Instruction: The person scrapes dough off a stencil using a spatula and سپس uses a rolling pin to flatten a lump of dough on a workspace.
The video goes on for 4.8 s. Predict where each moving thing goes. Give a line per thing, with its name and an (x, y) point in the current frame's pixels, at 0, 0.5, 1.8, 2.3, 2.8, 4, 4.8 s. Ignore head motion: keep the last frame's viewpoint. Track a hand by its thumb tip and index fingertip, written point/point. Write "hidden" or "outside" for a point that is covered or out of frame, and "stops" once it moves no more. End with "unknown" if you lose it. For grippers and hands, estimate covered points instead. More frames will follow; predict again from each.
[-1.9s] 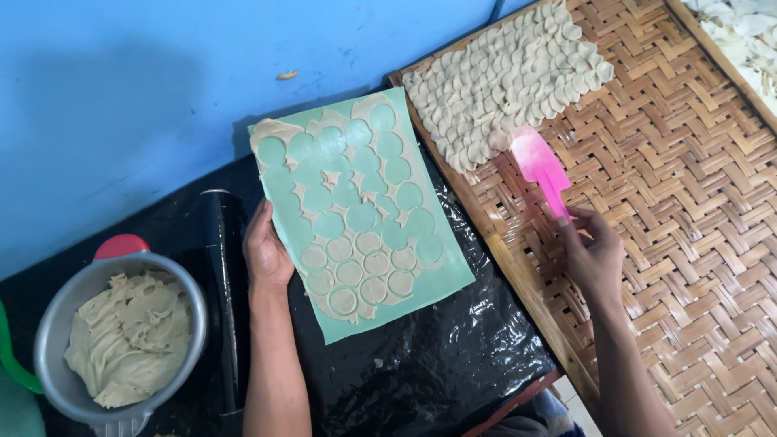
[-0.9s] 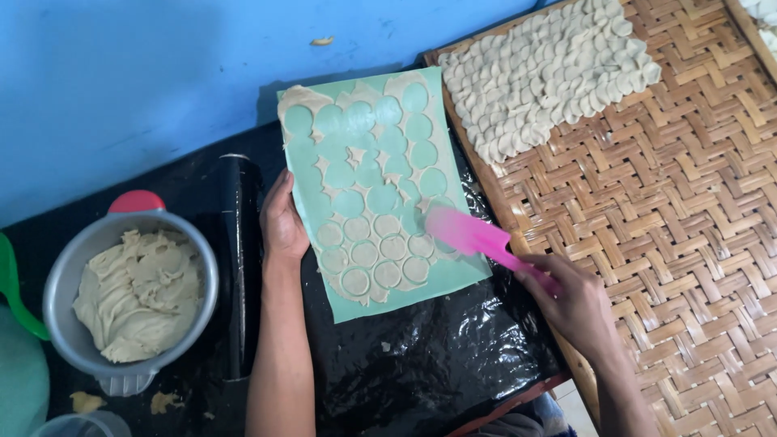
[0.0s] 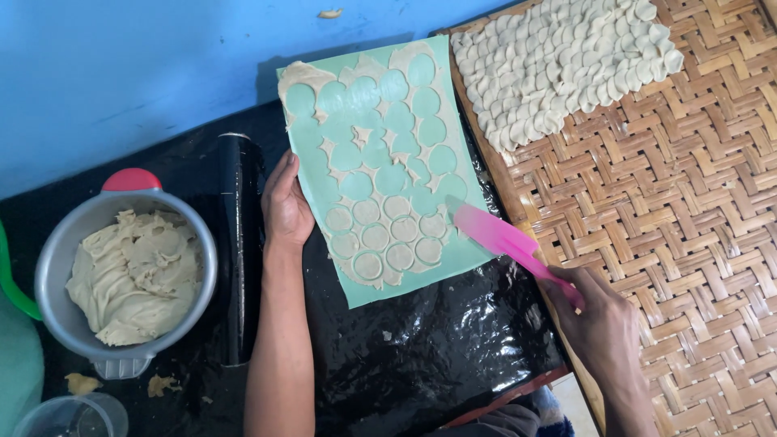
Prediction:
pink spatula: (512, 244) (511, 246) (523, 227) (509, 241) (492, 242) (623, 164) (488, 250)
round dough disc: (432, 225) (432, 225) (432, 225) (432, 225) (432, 230) (565, 124) (565, 124)
right hand: (545, 284)/(553, 271) (547, 286)/(552, 273) (549, 266)/(556, 266) (539, 279)/(547, 266) (522, 277)/(529, 265) (630, 214)/(642, 201) (526, 283)/(529, 265)

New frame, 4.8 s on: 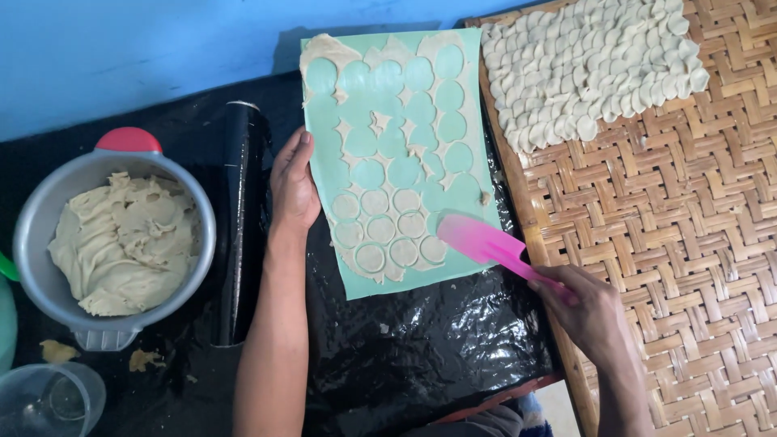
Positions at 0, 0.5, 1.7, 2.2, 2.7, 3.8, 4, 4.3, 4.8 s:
pink spatula: (500, 249) (487, 258) (657, 171) (497, 239) (474, 254) (492, 228) (480, 240) stops
round dough disc: (433, 249) (427, 252) (599, 123) stops
right hand: (535, 285)/(540, 268) (524, 290)/(525, 277) (658, 219)/(669, 205) (534, 279)/(538, 261) (519, 291)/(517, 275) (520, 266)/(525, 254) (513, 278)/(515, 262) stops

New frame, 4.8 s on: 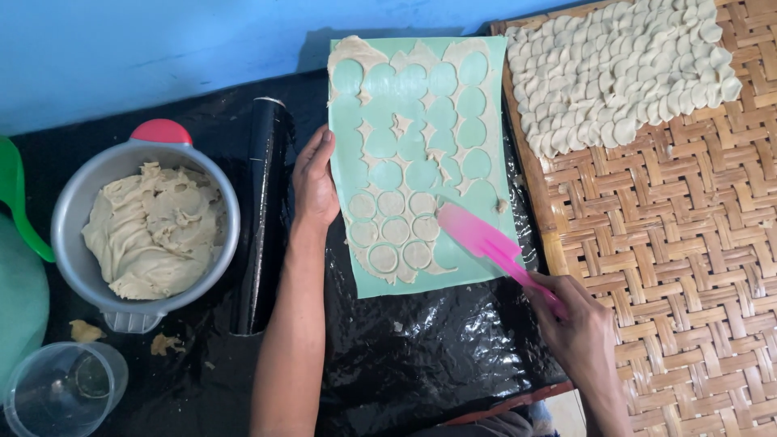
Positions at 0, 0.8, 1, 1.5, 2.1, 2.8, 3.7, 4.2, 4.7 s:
green plastic sheet: (421, 166) (424, 167) (424, 168) (427, 168) (431, 179) (417, 165) stops
pink spatula: (498, 249) (489, 243) (489, 249) (604, 214) (686, 190) (483, 256) (508, 256) (485, 260) (499, 254)
round dough disc: (425, 227) (425, 227) (424, 231) (554, 170) (643, 137) (632, 128) stops
left hand: (328, 133)/(344, 117) (329, 133)/(346, 117) (331, 133)/(348, 117) (337, 132)/(354, 118) (345, 141)/(361, 128) (325, 134)/(341, 120) (321, 131)/(338, 117) stops
right hand: (527, 290)/(534, 274) (522, 285)/(528, 271) (522, 288)/(521, 279) (614, 275)/(613, 267) (681, 236)/(690, 233) (521, 293)/(525, 276) (544, 298)/(552, 291) (519, 295)/(523, 280) (532, 296)/(540, 287)

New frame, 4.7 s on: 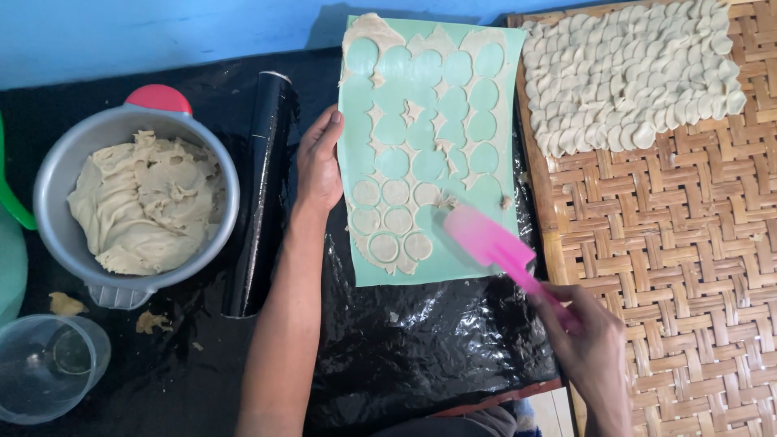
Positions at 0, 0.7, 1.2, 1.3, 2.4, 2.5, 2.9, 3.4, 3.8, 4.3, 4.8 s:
green plastic sheet: (429, 154) (432, 159) (434, 162) (436, 162) (442, 168) (442, 166) (439, 157) (437, 156) (436, 157) (436, 160) (442, 166)
pink spatula: (509, 255) (479, 266) (580, 224) (626, 215) (738, 202) (704, 202) (512, 226) (506, 222) (508, 224) (492, 225) (529, 219)
round dough disc: (418, 246) (416, 250) (536, 180) (594, 163) (668, 138) stops
round dough disc: (426, 194) (426, 194) (426, 194) (426, 194) (426, 194) (426, 194) (426, 194) (426, 194) (426, 194) (426, 194) (477, 176)
left hand: (338, 115)/(354, 100) (340, 118)/(357, 103) (347, 117)/(366, 104) (351, 115)/(371, 101) (359, 119)/(374, 107) (355, 119)/(370, 106) (349, 111)/(364, 97) (345, 112)/(363, 99) (344, 111)/(362, 96) (346, 114)/(364, 99) (351, 116)/(368, 103)
right hand: (539, 300)/(548, 290) (514, 305)/(513, 297) (596, 283)/(594, 277) (632, 273)/(628, 270) (712, 257)/(731, 252) (684, 252)/(702, 248) (538, 273)/(547, 257) (530, 265)/(546, 264) (530, 274)/(547, 273) (510, 265)/(523, 265) (549, 271)/(546, 268)

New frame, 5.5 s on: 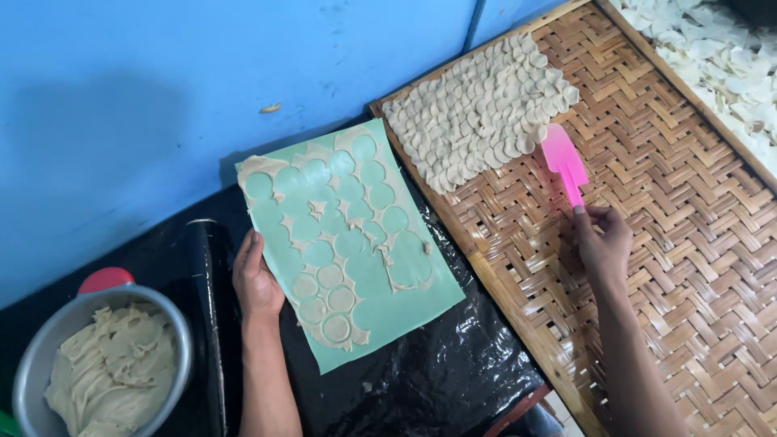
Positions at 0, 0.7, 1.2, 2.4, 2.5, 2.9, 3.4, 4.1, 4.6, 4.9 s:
green plastic sheet: (347, 243) (347, 236) (342, 229) (327, 233) (328, 233) (331, 232) (334, 232) (335, 233) (344, 233) (352, 247)
pink spatula: (569, 170) (575, 163) (397, 289) (396, 290) (394, 289) (390, 288) (392, 286) (392, 292) (416, 275) (513, 199)
round dough disc: (538, 132) (516, 125) (516, 125) (516, 125) (516, 125) (516, 125) (516, 125) (516, 125) (516, 125) hidden
round dough disc: (341, 300) (341, 300) (341, 300) (341, 300) (341, 300) (341, 300) (337, 295) (337, 299) (367, 268) (481, 165)
right hand: (579, 209)/(582, 213) (580, 216)/(593, 205) (434, 320)/(431, 296) (435, 323)/(432, 300) (431, 322)/(429, 300) (429, 313)/(424, 292) (433, 310)/(433, 293) (436, 316)/(431, 306) (464, 306)/(454, 298) (538, 247)/(536, 236)

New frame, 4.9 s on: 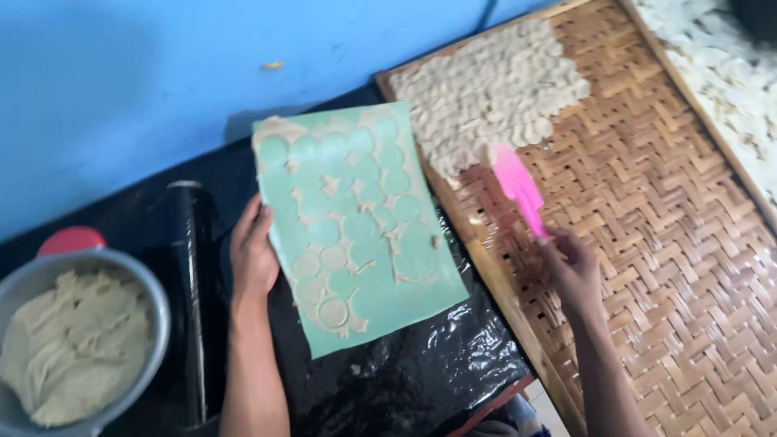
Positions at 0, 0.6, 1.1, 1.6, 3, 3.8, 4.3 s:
green plastic sheet: (356, 227) (358, 233) (361, 232) (360, 198) stops
pink spatula: (523, 192) (584, 160) (599, 164) (476, 228) (413, 231) (451, 219) (395, 241)
round dough disc: (495, 154) (559, 120) (557, 125) hidden hidden hidden hidden
left hand: (267, 211)/(273, 190) (270, 212)/(277, 193) (274, 210)/(279, 191) (268, 179)/(279, 161) (264, 176)/(278, 153) stops
right hand: (543, 242)/(541, 231) (587, 198)/(589, 193) (599, 212)/(611, 200) (498, 276)/(504, 254) (439, 275)/(442, 260) (474, 264)/(479, 251) (427, 278)/(426, 261)

